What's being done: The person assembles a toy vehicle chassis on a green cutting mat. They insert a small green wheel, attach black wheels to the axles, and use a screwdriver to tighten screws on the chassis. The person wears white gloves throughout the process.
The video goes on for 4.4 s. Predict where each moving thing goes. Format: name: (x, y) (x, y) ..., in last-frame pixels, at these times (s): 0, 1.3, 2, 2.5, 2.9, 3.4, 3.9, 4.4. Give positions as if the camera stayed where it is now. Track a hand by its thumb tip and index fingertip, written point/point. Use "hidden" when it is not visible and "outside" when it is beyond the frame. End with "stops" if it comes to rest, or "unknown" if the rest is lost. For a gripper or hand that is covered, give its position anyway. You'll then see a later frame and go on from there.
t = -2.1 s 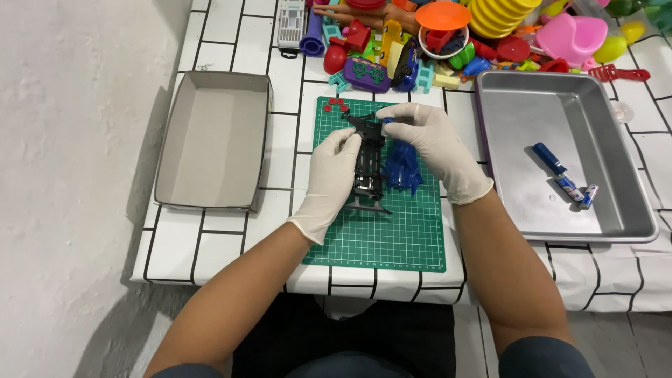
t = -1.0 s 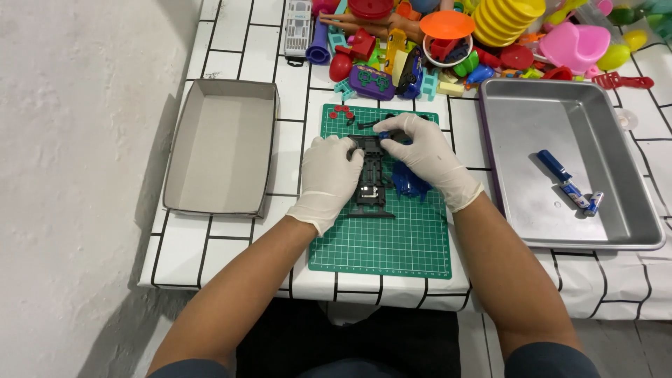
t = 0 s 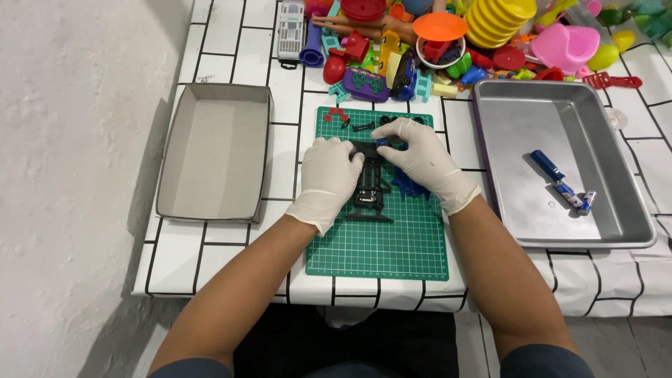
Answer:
small silver and blue motor: (382, 142) (338, 134) (342, 141) (342, 143) (340, 143) (340, 148) stops
left hand: (362, 158)/(353, 157) (342, 153)/(340, 138) (335, 140)/(337, 138) (335, 143)/(337, 139) (336, 144)/(337, 139) stops
right hand: (380, 150)/(374, 135) (338, 142)/(335, 129) (339, 147)/(335, 133) (341, 147)/(336, 135) (344, 133)/(341, 132) (340, 141)/(337, 141) (341, 144)/(336, 146) (341, 147)/(337, 150)

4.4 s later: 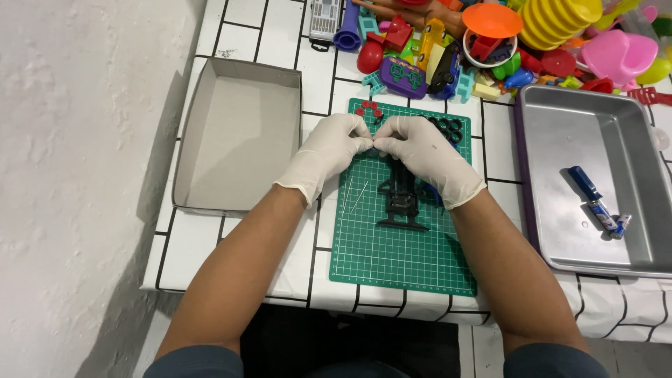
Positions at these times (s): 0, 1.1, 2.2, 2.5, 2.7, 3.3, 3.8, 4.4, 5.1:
small silver and blue motor: (374, 149) (401, 131) (422, 150) (427, 172) (426, 179) (410, 183) (404, 196) (400, 197) (397, 198)
left hand: (370, 146)/(372, 141) (381, 122)/(389, 122) (420, 157)/(418, 143) (424, 175)/(424, 166) (407, 182)/(422, 171) (409, 192)/(407, 177) (393, 207)/(395, 192) stops
right hand: (378, 146)/(374, 149) (396, 137)/(394, 125) (428, 153)/(419, 133) (425, 180)/(420, 161) (422, 192)/(420, 166) (412, 196)/(412, 177) (411, 203)/(405, 195) (408, 202)/(404, 202) (407, 203)/(399, 203)

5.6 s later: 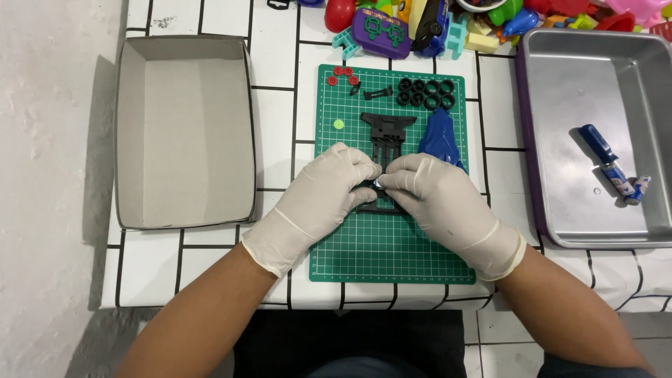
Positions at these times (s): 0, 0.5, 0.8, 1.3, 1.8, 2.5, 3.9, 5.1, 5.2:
left hand: (378, 196)/(377, 182) (377, 196)/(378, 179) (378, 194)/(381, 172) (389, 190)/(381, 180) (387, 180)/(379, 178) (322, 124)/(315, 157) (341, 131)/(343, 130) (313, 109)/(322, 114) (311, 107)/(320, 113)
right hand: (390, 189)/(383, 188) (392, 187)/(385, 189) (394, 186)/(388, 189) (407, 179)/(401, 175) (396, 184)/(397, 183) (443, 138)/(453, 163) (406, 149)/(406, 148) (343, 179)/(346, 182) (343, 185)/(348, 182)

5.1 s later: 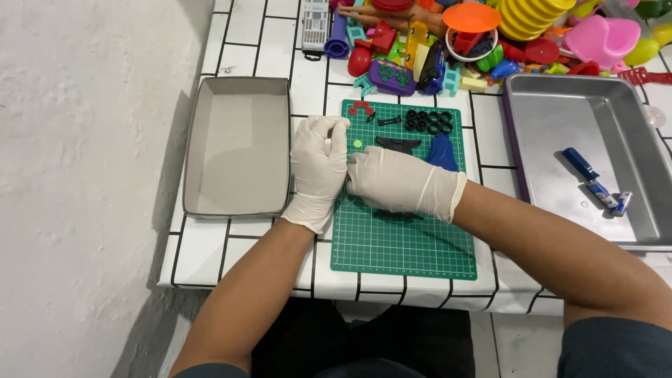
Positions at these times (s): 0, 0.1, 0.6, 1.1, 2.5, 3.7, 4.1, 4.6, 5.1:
left hand: (341, 123)/(348, 127) (339, 121)/(346, 126) (356, 127)/(360, 131) (350, 126)/(354, 131) (411, 128)/(409, 127) (382, 121)/(388, 108) (406, 134)/(399, 106) (394, 131)/(393, 111) (395, 132)/(393, 108)
right hand: (361, 187)/(364, 188) (361, 190)/(365, 188) (420, 146)/(410, 134) (362, 174)/(362, 157) (452, 126)/(450, 123) (389, 126)/(393, 114) (394, 121)/(399, 108) (398, 127)/(400, 114) (397, 132)/(405, 99)

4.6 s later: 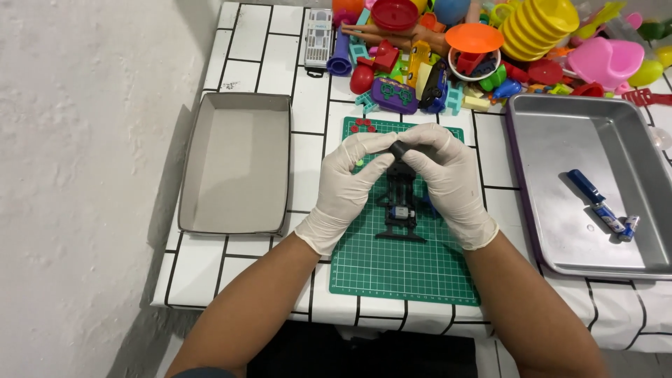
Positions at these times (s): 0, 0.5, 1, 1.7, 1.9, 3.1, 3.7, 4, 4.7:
left hand: (394, 156)/(393, 136) (395, 157)/(393, 133) (396, 157)/(395, 138) (397, 155)/(398, 140) (392, 156)/(393, 144) (411, 148)/(413, 143) (422, 149)/(420, 145) (425, 144)/(421, 144) (432, 155)/(427, 149)
right hand: (398, 152)/(400, 138) (396, 157)/(405, 124) (396, 159)/(401, 146) (403, 150)/(400, 139) (391, 160)/(390, 147) (446, 140)/(445, 135) (441, 151)/(437, 150) (444, 148)/(443, 149) (451, 131)/(453, 127)

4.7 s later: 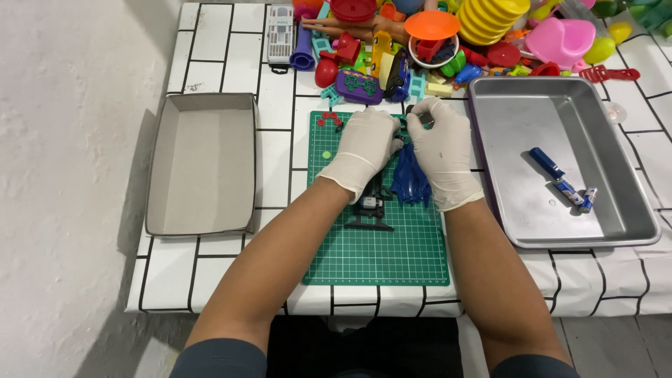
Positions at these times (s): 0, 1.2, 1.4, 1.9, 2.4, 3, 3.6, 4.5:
black wheel hub: hidden (346, 131) (344, 130) (343, 133) (344, 130) (347, 132) (336, 130) (340, 149)
black rubber tire: (411, 110) (351, 132) (350, 131) (347, 134) (346, 130) (348, 132) (337, 130) (341, 149)
left hand: (397, 142)/(392, 136) (343, 135)/(342, 121) (341, 135)/(340, 123) (340, 132)/(340, 123) (344, 135)/(342, 116) (345, 135)/(345, 121) (336, 129)/(334, 115) (338, 146)/(340, 143)
right hand: (412, 117)/(413, 113) (350, 137)/(349, 121) (349, 138)/(352, 120) (343, 141)/(348, 123) (343, 138)/(353, 112) (345, 137)/(346, 128) (367, 120)/(364, 109) (423, 106)/(416, 97)

